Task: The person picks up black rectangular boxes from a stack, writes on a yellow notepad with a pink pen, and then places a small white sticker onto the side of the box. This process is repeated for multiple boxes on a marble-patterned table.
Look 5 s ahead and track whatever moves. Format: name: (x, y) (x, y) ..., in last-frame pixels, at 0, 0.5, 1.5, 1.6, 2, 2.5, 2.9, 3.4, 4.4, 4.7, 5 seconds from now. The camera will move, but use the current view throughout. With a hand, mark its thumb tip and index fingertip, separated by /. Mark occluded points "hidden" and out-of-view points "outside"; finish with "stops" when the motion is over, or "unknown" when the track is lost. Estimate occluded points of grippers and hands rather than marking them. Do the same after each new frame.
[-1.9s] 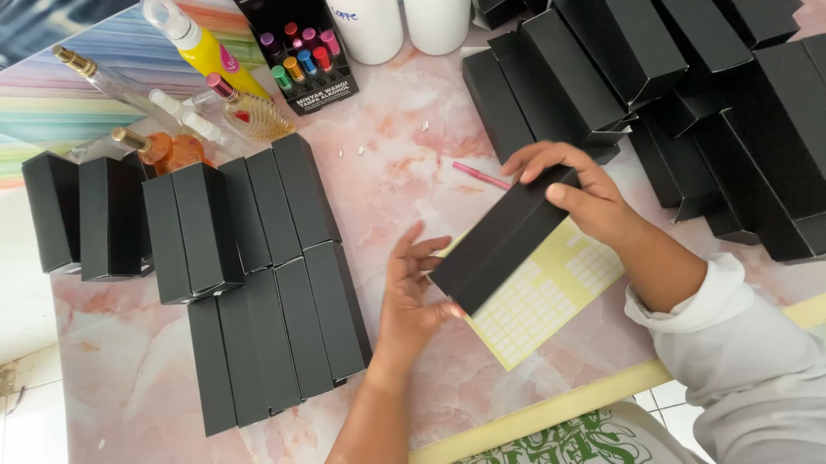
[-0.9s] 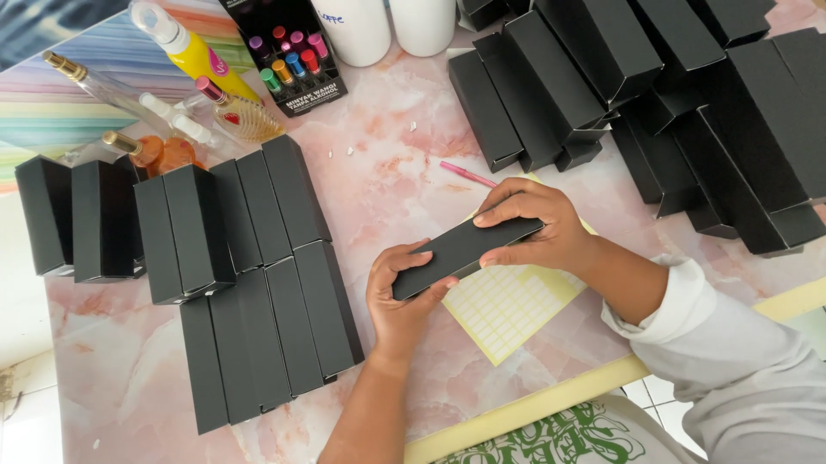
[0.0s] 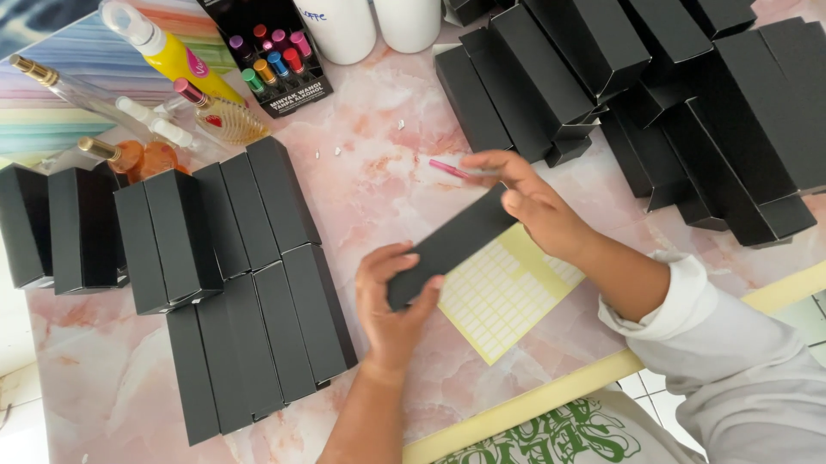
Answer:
black rectangular box: (453, 245) (455, 244) (447, 243) (444, 241) (461, 248) (462, 248) (457, 219) (458, 277) (484, 229) (480, 216) (482, 216)
left hand: (443, 277)/(415, 260) (441, 273)/(401, 248) (419, 281)/(383, 244) (418, 268)/(387, 249) (457, 327)/(408, 238) (457, 277)/(425, 264) (422, 266)/(353, 235) (447, 272)/(433, 228) (486, 306)/(467, 231) (475, 291)/(469, 238) (494, 298)/(466, 234)
right hand: (506, 197)/(470, 160) (479, 235)/(472, 189) (482, 231)/(472, 192) (482, 232)/(469, 195) (475, 204)/(491, 209) (478, 208)/(471, 204) (484, 207)/(487, 199) (468, 253)/(471, 169) (503, 152)/(494, 144) (503, 152)/(498, 137) (501, 161)/(502, 140)

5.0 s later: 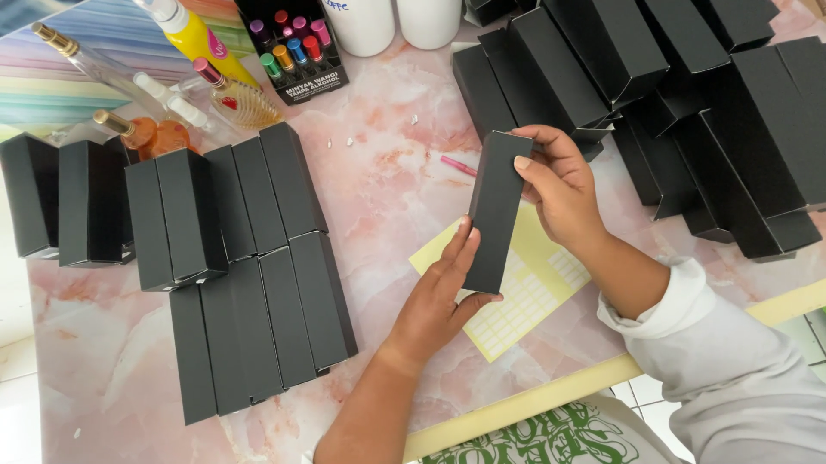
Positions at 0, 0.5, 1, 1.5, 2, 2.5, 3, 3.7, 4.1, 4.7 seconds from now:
black rectangular box: (496, 213) (503, 217) (504, 222) (506, 225) (505, 227) (496, 237) (501, 223) (492, 220) (493, 215) (509, 214)
left hand: (502, 295)/(479, 230) (512, 302)/(480, 234) (514, 307)/(490, 241) (485, 294)/(502, 246) (489, 299)/(491, 246) (505, 308)/(501, 247) (495, 297)/(477, 233) (511, 303)/(479, 232) (504, 290)/(481, 229) (499, 298)/(457, 223)
right hand: (518, 160)/(519, 139) (522, 158)/(521, 137) (532, 152)/(521, 141) (522, 159)/(512, 142) (528, 155)/(521, 137) (511, 169)/(509, 158) (527, 152)/(509, 138) (518, 157)/(517, 136) (520, 157)/(524, 129) (543, 150)/(539, 137)

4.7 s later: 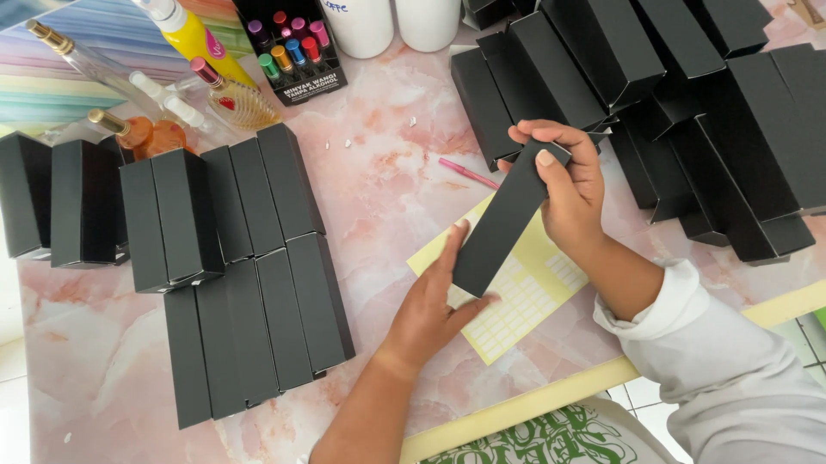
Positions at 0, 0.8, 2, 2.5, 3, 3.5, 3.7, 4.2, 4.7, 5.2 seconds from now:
black rectangular box: (508, 217) (499, 206) (491, 201) (449, 256) (454, 249) (461, 249) (459, 252) (456, 255) (458, 239) (464, 250)
left hand: (498, 300)/(456, 225) (493, 284)/(480, 236) (492, 284)/(456, 226) (419, 267)/(362, 221) (441, 262)/(412, 243) (450, 273)/(428, 259) (447, 272)/(430, 263) (445, 282)/(430, 274) (423, 290)/(424, 258) (425, 266)/(422, 257)
right hand: (543, 153)/(539, 139) (528, 178)/(527, 137) (480, 231)/(513, 135) (506, 229)/(461, 216) (472, 234)/(486, 217) (476, 263)/(472, 237) (474, 262)/(473, 244) (482, 267)/(481, 255) (501, 238)/(484, 181) (490, 230)/(482, 221)

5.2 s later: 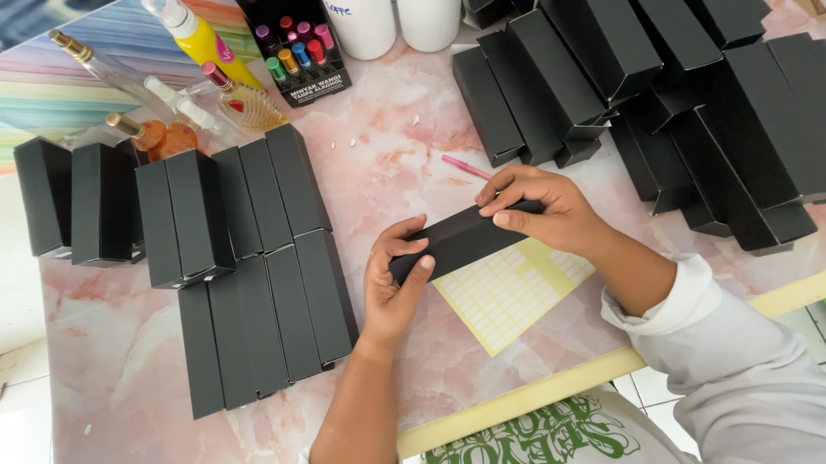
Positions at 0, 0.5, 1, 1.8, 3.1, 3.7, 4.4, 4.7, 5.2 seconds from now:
black rectangular box: (465, 240) (460, 242) (457, 236) (462, 231) (464, 233) (455, 227) stops
left hand: (427, 256)/(424, 248) (443, 258)/(433, 254) (410, 246)/(380, 206) (435, 252)/(429, 246) (431, 243)/(410, 221) (408, 224)/(403, 210) (411, 224)/(402, 206) (412, 222)/(398, 203) (406, 229)/(396, 211)
right hand: (490, 220)/(482, 211) (483, 250)/(473, 232) (486, 248)/(479, 240) (482, 226)/(479, 198) (481, 208)/(487, 205) (478, 201)/(481, 201) stops

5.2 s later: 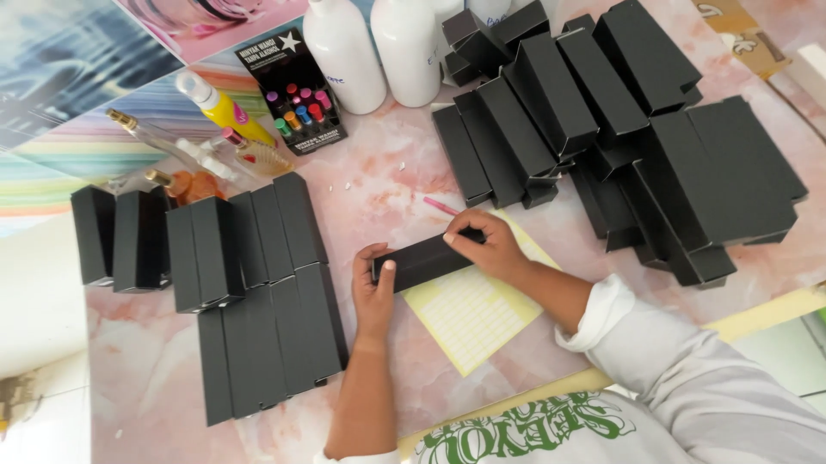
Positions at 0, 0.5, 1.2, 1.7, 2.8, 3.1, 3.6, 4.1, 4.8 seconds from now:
black rectangular box: (426, 260) (427, 237) (424, 275) (454, 266) (446, 271) (446, 278) (437, 276) (410, 242) (364, 229)
pink pen: (447, 209) (447, 209) (447, 209) (447, 209) (447, 209) (447, 209) (447, 209) (465, 221) (534, 232)
left hand: (387, 261)/(380, 245) (398, 260)/(362, 237) (411, 297)/(374, 250) (479, 330)/(478, 296) (479, 341)/(436, 269) (473, 364)/(439, 278) (465, 339)/(457, 293) (446, 287)/(436, 252) (371, 277)/(343, 253)
right hand: (445, 238)/(449, 237) (441, 255)/(446, 238) (446, 267)/(460, 194) (440, 207)/(435, 196) (445, 226)/(430, 216) (456, 220)/(441, 187) (440, 228)/(428, 201) (473, 244)/(495, 233) (477, 260)/(478, 250)

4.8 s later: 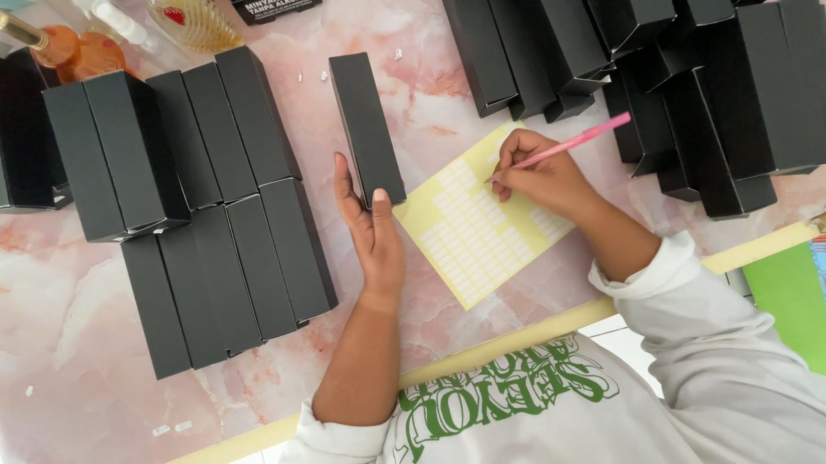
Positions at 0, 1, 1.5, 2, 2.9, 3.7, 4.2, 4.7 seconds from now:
black rectangular box: (366, 130) (366, 184) (366, 169) (370, 168) (371, 170) (374, 168) stops
pink pen: (560, 148) (510, 170) (507, 173) (523, 168) (509, 170) stops
left hand: (376, 195)/(337, 162) (421, 213)/(399, 182) (416, 200)/(375, 171) (417, 201)/(381, 174) (417, 204)/(384, 176) stops
right hand: (497, 178)/(501, 167) (443, 184)/(469, 200) (442, 187)/(468, 202) (450, 177)/(475, 197) (446, 183)/(473, 200) (449, 174)/(474, 194) (451, 178)/(478, 196) (454, 176)/(481, 194)

